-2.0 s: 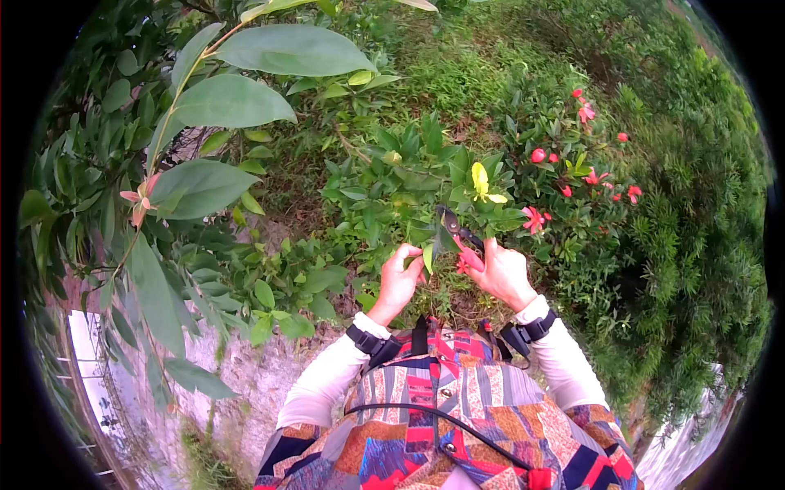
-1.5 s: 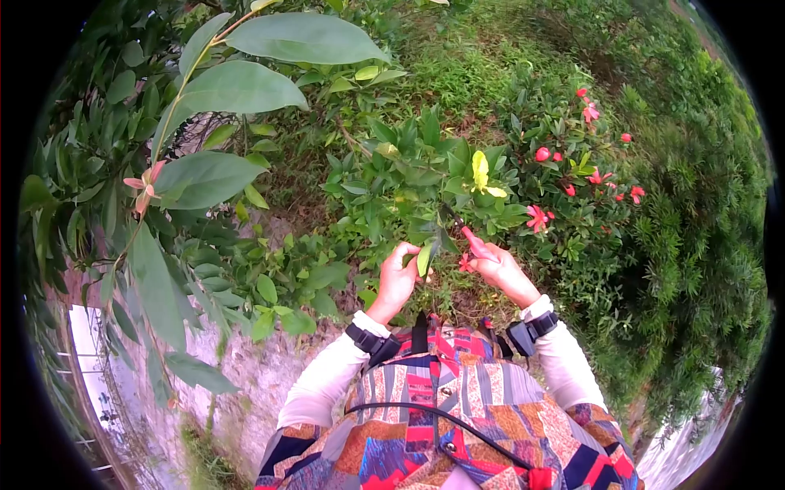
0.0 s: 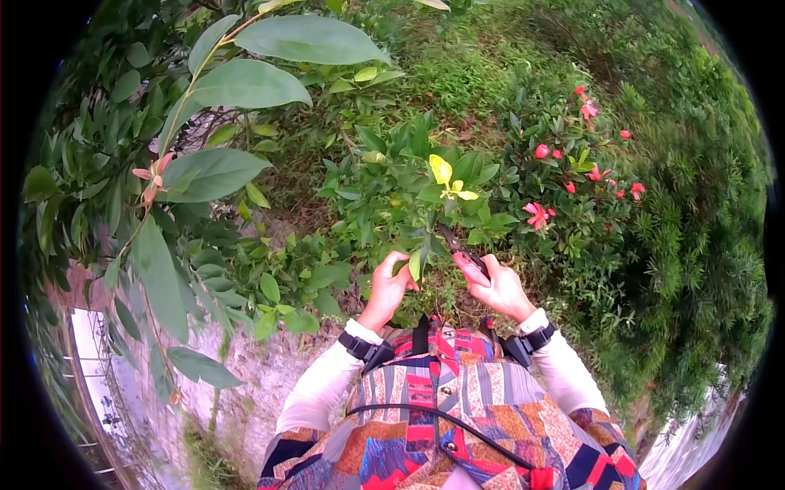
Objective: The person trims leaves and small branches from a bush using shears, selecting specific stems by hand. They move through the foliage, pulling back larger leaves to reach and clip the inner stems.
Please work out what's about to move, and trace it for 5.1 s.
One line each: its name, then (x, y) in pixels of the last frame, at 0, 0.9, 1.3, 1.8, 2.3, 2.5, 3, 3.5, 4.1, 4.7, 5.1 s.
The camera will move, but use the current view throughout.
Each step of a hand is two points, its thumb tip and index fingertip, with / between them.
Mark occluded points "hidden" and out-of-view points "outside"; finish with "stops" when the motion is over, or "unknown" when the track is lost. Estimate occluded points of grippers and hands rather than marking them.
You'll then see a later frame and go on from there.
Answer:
red and black pruning shears: (464, 257) (457, 243) (454, 240) (455, 239) (461, 240) (461, 238) (457, 236) (456, 238) (455, 256) (464, 257) (465, 257)
right hand: (473, 282)/(484, 261) (469, 267)/(484, 254) (467, 265)/(480, 252) (464, 262)/(478, 252) (474, 265)/(486, 253) (474, 261)/(486, 251) (471, 261)/(483, 250) (471, 262)/(484, 251) (466, 273)/(478, 263) (472, 281)/(481, 260) (470, 282)/(479, 260)

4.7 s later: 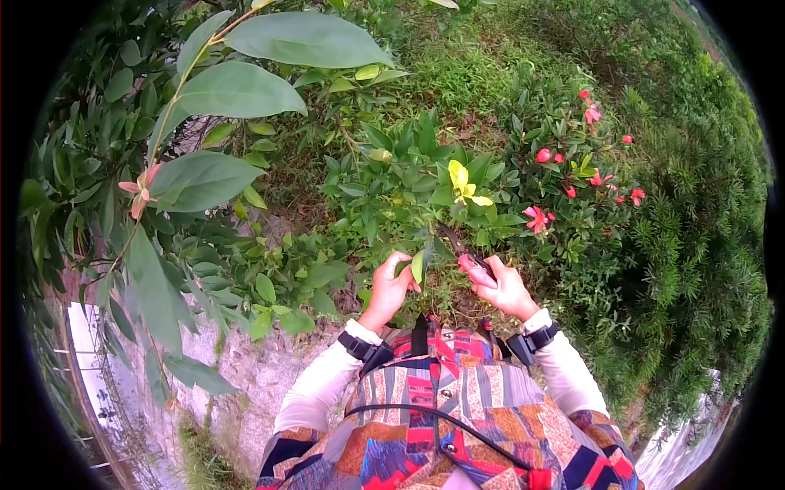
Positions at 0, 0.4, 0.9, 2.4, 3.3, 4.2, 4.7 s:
branch with yellow-tipped leaves: (451, 203) (450, 209) (452, 215) (445, 228) (446, 203) (449, 189) (445, 181)
left hand: (414, 262)/(413, 258) (412, 263)/(412, 261) (408, 265)/(410, 262) (408, 277)/(410, 274) (411, 265)/(412, 264) (414, 258)/(413, 256) (413, 254)/(412, 250)
right hand: (477, 284)/(486, 263) (476, 286)/(484, 263) (473, 289)/(481, 268) (470, 261)/(468, 275) (459, 285)/(465, 272) (461, 291)/(468, 276) (454, 289)/(458, 270)

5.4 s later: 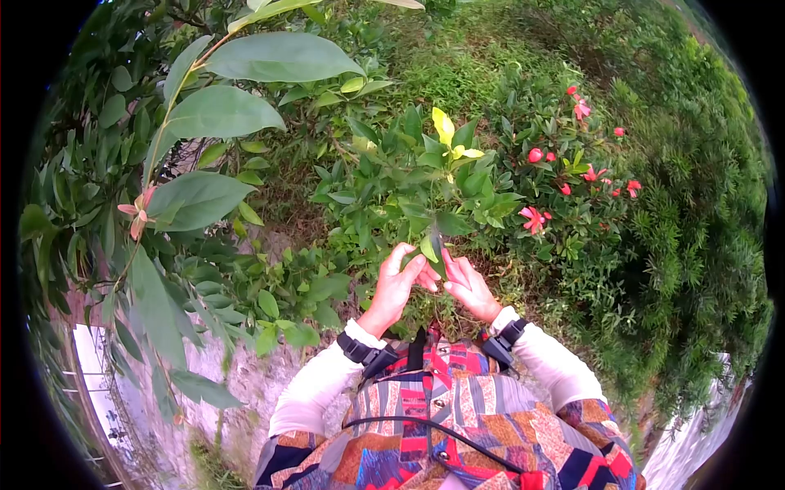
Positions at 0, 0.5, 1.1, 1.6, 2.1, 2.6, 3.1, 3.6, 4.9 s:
red and black pruning shears: (449, 262) (465, 267) (472, 277) (459, 264) (454, 259) (460, 261) (461, 257) (458, 256) (459, 279)
branch with yellow-tipped leaves: (442, 169) (431, 180) (436, 195) (436, 184) (432, 172) (440, 179) (441, 182) (441, 183) (433, 192)
left hand: (421, 253)/(421, 249) (401, 261)/(402, 258) (407, 263)/(409, 260) (412, 261)/(413, 256) (414, 261)/(414, 257) (416, 261)/(416, 257) (417, 261)/(415, 257) (417, 263)/(416, 259) (403, 262)/(408, 260)
right hand: (445, 283)/(450, 265) (468, 293)/(472, 276) (475, 306)/(483, 281) (465, 291)/(478, 265) (463, 288)/(475, 261) (470, 286)/(481, 259) (470, 283)/(480, 257) (468, 281)/(480, 259) (471, 308)/(476, 289)

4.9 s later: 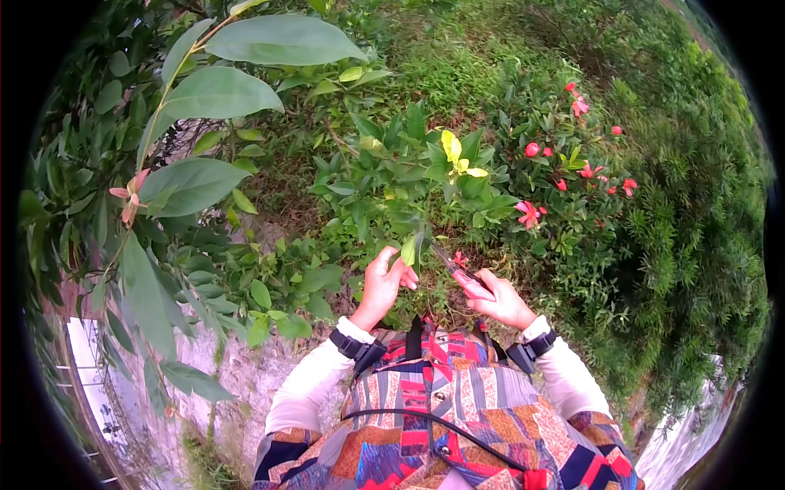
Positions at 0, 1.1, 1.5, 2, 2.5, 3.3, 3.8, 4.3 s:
red and black pruning shears: (459, 271) (452, 256) (454, 255) (460, 256) (451, 260) (431, 257) (412, 252) (395, 253)
branch with yellow-tipped leaves: (445, 179) (444, 196) (442, 190) (445, 199) (502, 122) stops
left hand: (402, 253)/(407, 251) (403, 259)/(407, 260) (410, 260)/(413, 259) (405, 263)/(408, 264) (396, 261)/(378, 246) (363, 219)/(362, 217) (362, 234)/(364, 235) (357, 242)/(358, 241)
right hand: (470, 301)/(476, 281) (466, 280)/(453, 251) (469, 274)/(455, 261) (479, 273)/(476, 283) (468, 282)/(456, 282) (444, 277)/(430, 249) (424, 269)/(412, 243) (408, 266)/(393, 247)

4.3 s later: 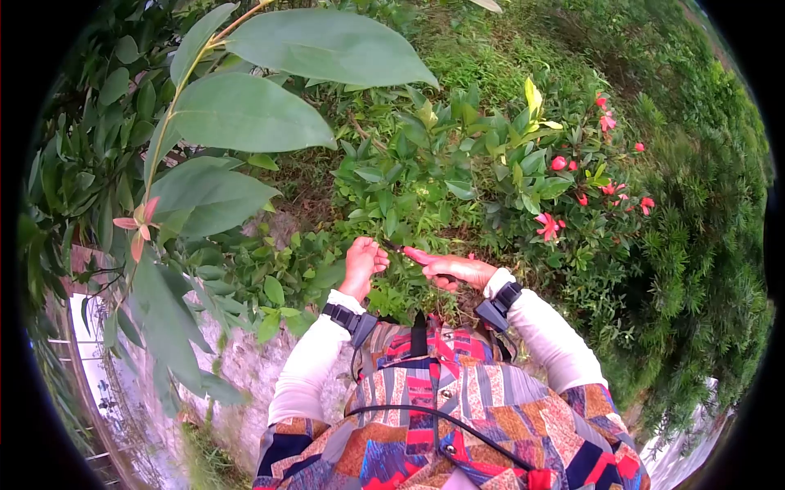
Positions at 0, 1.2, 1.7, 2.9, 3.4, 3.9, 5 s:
red and black pruning shears: (413, 255) (412, 253) (415, 252) (416, 250) (425, 250) (442, 240) (430, 259)
green leafy shoot: (390, 196) (388, 197) (394, 197) (400, 190) (418, 194) (418, 194) hidden
left hand: (375, 240)/(377, 239) (372, 243)/(373, 243) (375, 242)/(378, 243) (381, 240)/(384, 242) (388, 252)/(392, 255) (392, 226)/(371, 214) (363, 228)/(360, 218)
right hand: (426, 269)/(411, 248) (420, 264)/(404, 243) (422, 264)/(406, 242) (429, 258)/(433, 268) (437, 261)/(419, 254) (448, 252)/(437, 225) (439, 272)/(425, 251)

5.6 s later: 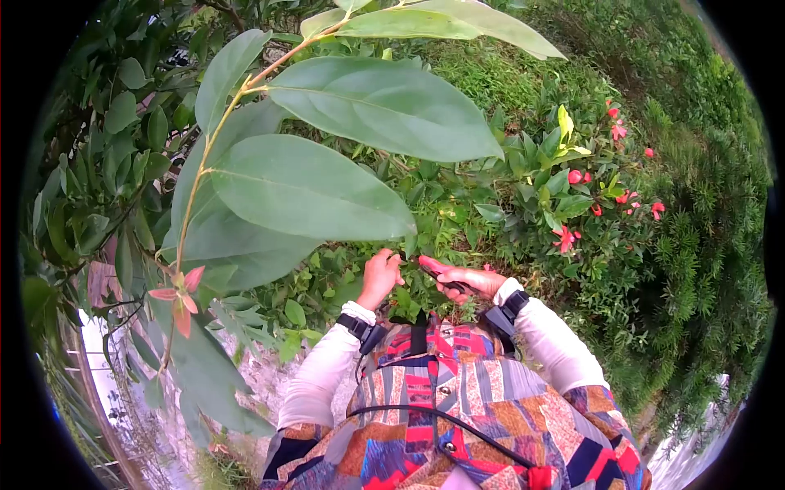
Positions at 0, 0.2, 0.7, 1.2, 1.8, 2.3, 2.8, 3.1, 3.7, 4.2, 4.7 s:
red and black pruning shears: (432, 267) (434, 269) (431, 270) (433, 279) (436, 279) (441, 273) (446, 278) (437, 271) (441, 290) (439, 279) (436, 281)
green leafy shoot: (417, 211) (410, 214) (416, 223) (420, 249) (424, 263) (450, 277) stops
left hand: (398, 253)/(398, 257) (395, 250)/(399, 255) (396, 258)/(401, 263) (394, 267)/(397, 267) (401, 271)/(402, 267) (398, 264)/(381, 253) (389, 217)/(377, 208) (380, 219)/(378, 234) (376, 248)/(378, 242) (392, 257)/(396, 250) (393, 260)/(398, 251)
right hand: (439, 272)/(441, 284) (447, 277)/(442, 285) (443, 282)/(424, 261) (446, 291)/(423, 268) (447, 286)/(425, 272) (454, 284)/(438, 260) (450, 279)/(450, 291) (450, 280)/(449, 295) (442, 276)/(441, 287) (449, 276)/(450, 290) (446, 274)/(442, 291)

